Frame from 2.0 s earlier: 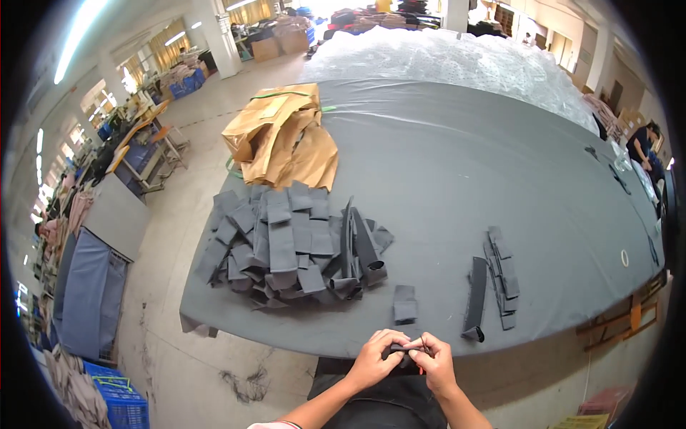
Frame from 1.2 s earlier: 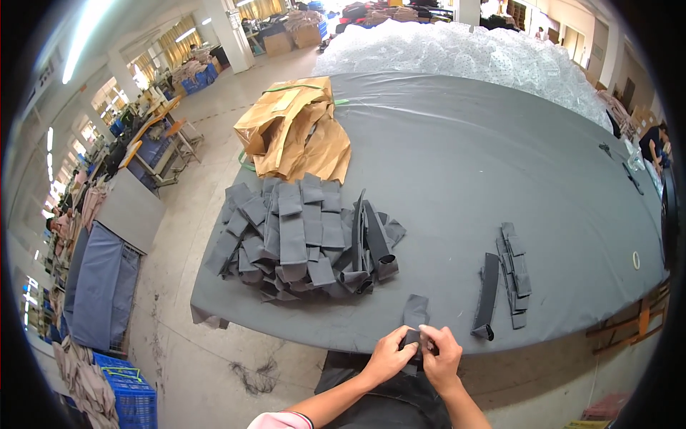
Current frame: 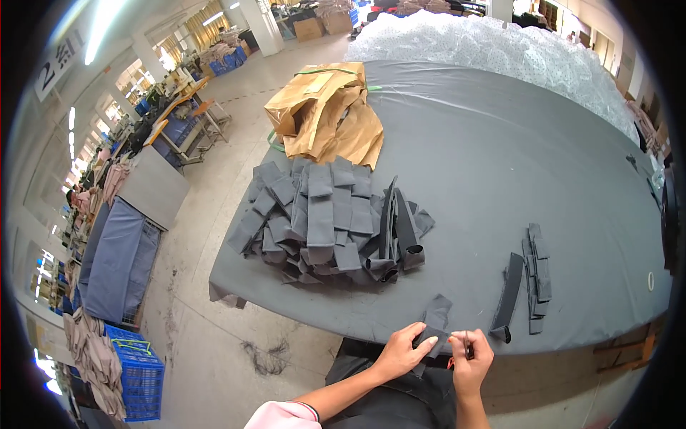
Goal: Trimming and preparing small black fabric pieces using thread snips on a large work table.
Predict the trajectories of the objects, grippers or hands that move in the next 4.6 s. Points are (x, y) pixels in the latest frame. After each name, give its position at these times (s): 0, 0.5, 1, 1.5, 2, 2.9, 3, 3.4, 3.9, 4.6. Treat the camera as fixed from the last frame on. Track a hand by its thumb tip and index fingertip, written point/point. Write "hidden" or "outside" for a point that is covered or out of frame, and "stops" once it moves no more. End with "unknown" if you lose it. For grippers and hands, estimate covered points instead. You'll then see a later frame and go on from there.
black thread snips: (467, 346) (455, 341) (447, 344) (441, 343) (451, 346) (455, 321) (459, 338) (450, 362) stops
left hand: (436, 337)/(424, 332) (429, 329)/(428, 326) (430, 338)/(426, 337) (432, 343)/(428, 338) (433, 341)/(426, 339) (428, 325)/(431, 327) (423, 321)/(424, 327) (429, 322)/(415, 336) stops
right hand: (452, 337)/(455, 335) (446, 344)/(458, 330) (445, 349)/(454, 337) (439, 349)/(448, 334) (446, 349)/(455, 337) (439, 323)/(443, 321) (445, 339)/(459, 328) (441, 367)/(452, 354) (445, 367)/(456, 357) (444, 366)/(447, 358)

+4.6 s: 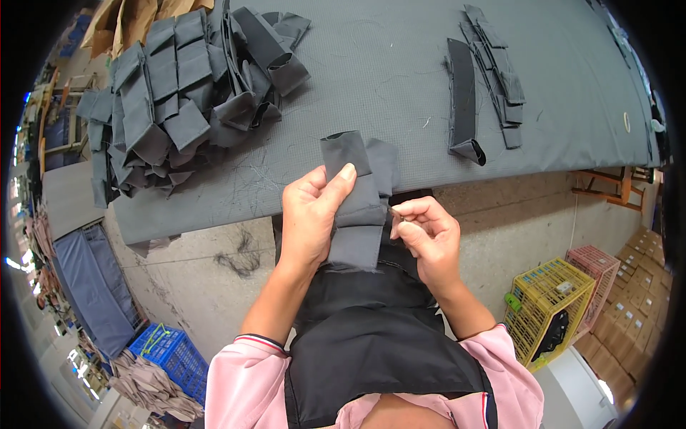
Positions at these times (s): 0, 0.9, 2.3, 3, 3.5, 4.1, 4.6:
black thread snips: (405, 219) (388, 232) (426, 220) (409, 260) (465, 239) (464, 110) (429, 164)
dark gray pleated fabric strip: (359, 197) (372, 203) (363, 199) (363, 190) (323, 192) (222, 62) (222, 62)
dark gray pleated fabric strip: (463, 101) (463, 101) (463, 101) (463, 101) (463, 101) (448, 84) (395, 146)
left hand: (350, 166)/(347, 188) (367, 173)/(345, 201) (359, 169)/(355, 187) (357, 160)/(357, 173) (291, 179)/(300, 179) (319, 134)/(324, 119) (386, 169)/(374, 123)
right hand: (399, 224)/(399, 209) (386, 238)/(395, 225) (414, 228)/(422, 215) (400, 271)/(408, 252) (437, 233)/(425, 231) (451, 114)/(473, 99) (398, 180)/(397, 150)

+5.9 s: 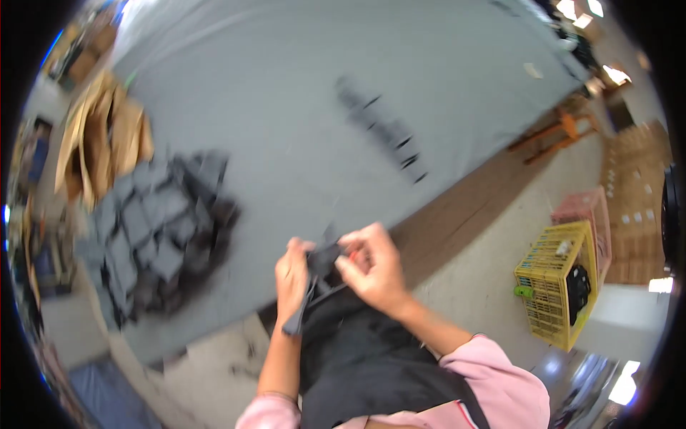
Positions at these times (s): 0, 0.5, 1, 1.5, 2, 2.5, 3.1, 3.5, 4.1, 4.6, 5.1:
black thread snips: (352, 253) (334, 283) (331, 282) (338, 280) (333, 289) (331, 288) (336, 293) (331, 292) (329, 301) stops
dark gray pleated fabric strip: (324, 268) (314, 303) (316, 304) (315, 305) (316, 309) (315, 310) (317, 311) (312, 313) (306, 322) (305, 327) (306, 328)
left hand: (295, 241)/(315, 254) (284, 260)/(307, 278) (287, 261)/(310, 281) (290, 261)/(316, 285) (291, 265)/(307, 286) (293, 266)/(308, 284) (296, 266)/(312, 283) (289, 263)/(316, 286) (296, 266)/(320, 297) (303, 269)/(326, 300) (305, 271)/(331, 299)
right hand: (342, 261)/(345, 245) (340, 286)/(331, 267) (339, 290)/(328, 274) (340, 289)/(331, 278) (345, 295)/(334, 282) (347, 294)/(331, 282) (349, 296)/(333, 286) (346, 297)/(334, 285) (346, 298)/(330, 291) (344, 304)/(331, 299) (342, 306)/(326, 301)

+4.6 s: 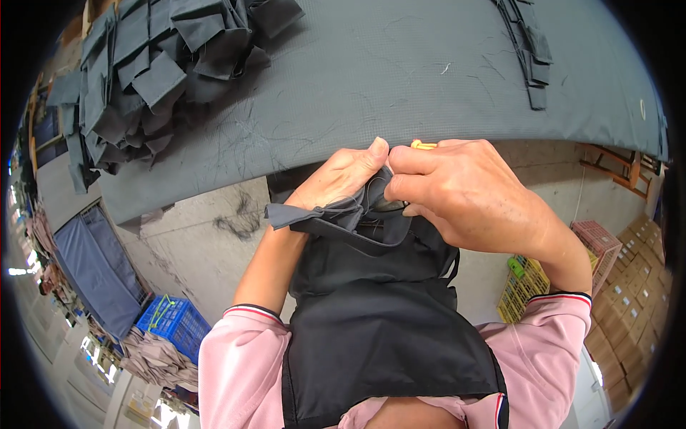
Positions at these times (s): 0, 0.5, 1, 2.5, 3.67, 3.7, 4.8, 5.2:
black thread snips: (394, 204) (396, 197) (403, 200) (393, 177) (398, 192) (398, 194) (390, 199) (391, 166)
dark gray pleated fabric strip: (355, 219) (357, 221) (360, 219) (363, 133) (343, 124) stops
left hand: (382, 130)/(390, 186) (387, 134)/(397, 188) (388, 133)/(395, 187) (384, 180)/(360, 144) (317, 115)/(366, 108) (312, 111)/(366, 105) (314, 116)/(362, 104) (322, 127)/(365, 123)
right hand: (419, 205)/(408, 192) (417, 207)/(403, 191) (426, 203)/(417, 191) (415, 194)/(414, 173) (387, 196)/(394, 170) (390, 199)/(396, 175) (396, 203)/(401, 188) (390, 173)/(395, 151)

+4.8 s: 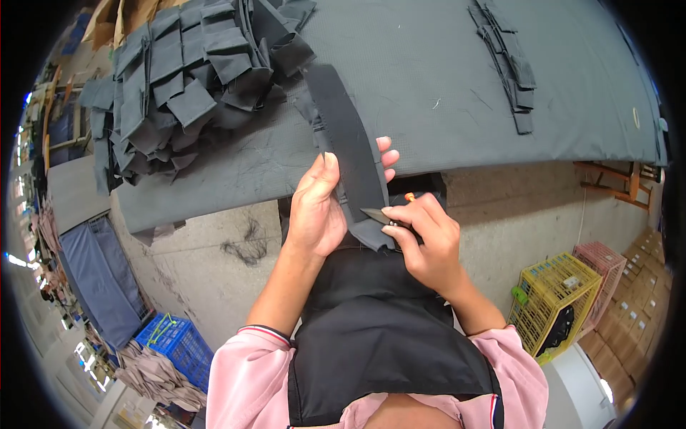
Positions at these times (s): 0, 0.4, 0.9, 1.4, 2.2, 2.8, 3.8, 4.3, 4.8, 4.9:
black thread snips: (388, 220) (388, 192) (420, 200) (409, 196) (399, 206) (376, 213) (408, 210) (419, 174) (434, 187) (420, 181)
dark gray pleated fabric strip: (349, 153) (352, 156) (355, 157) (357, 163) (366, 179) (371, 183) (366, 179) (370, 187) (376, 189) (376, 190)
left hand: (325, 147)/(365, 138) (331, 157)/(367, 155) (334, 157)/(361, 155) (335, 164)/(362, 159) (345, 169)/(368, 172) (360, 183)/(395, 183) (365, 177)/(371, 157) (369, 183)/(378, 173) (375, 188)/(383, 177) (377, 190)/(384, 177)
right hand: (393, 224)/(397, 210) (388, 198)/(392, 178) (411, 204)/(418, 185) (404, 203)/(406, 183) (409, 213)/(409, 197) (377, 216)/(380, 197) (394, 213)/(401, 183) (417, 184)/(425, 163) (424, 185)/(429, 168) (418, 185)/(424, 167)

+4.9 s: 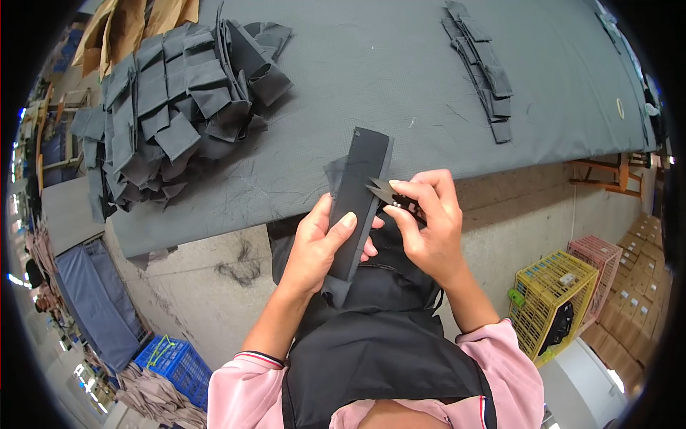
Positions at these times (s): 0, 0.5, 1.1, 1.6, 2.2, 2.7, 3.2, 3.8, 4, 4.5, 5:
black thread snips: (397, 199) (417, 191) (421, 201) (420, 196) (418, 198) (421, 212) (416, 190) (397, 179) (407, 185) (389, 207) (389, 215)
dark gray pleated fabric strip: (355, 211) (362, 215) (365, 235) (366, 244) (362, 256) (373, 240) (356, 202) (360, 220) (359, 223) (364, 224) (365, 224)
left hand: (355, 212)/(362, 198) (362, 219)/(356, 185) (343, 199)/(373, 183) (352, 205)/(376, 182) (357, 227)/(383, 213) (368, 241)/(384, 218) (354, 221)/(343, 153) (356, 200)/(370, 198) (364, 209)/(370, 201) (368, 214)/(374, 205) (368, 221)/(372, 203)
right hand: (395, 204)/(400, 186) (400, 197)/(416, 171) (407, 210)/(422, 186) (416, 203)/(422, 186) (425, 208)/(426, 192) (428, 220)/(423, 201) (403, 199)/(411, 182) (374, 178)/(384, 182) (391, 188)/(405, 172) (394, 219)/(397, 201) (389, 219)/(395, 203)

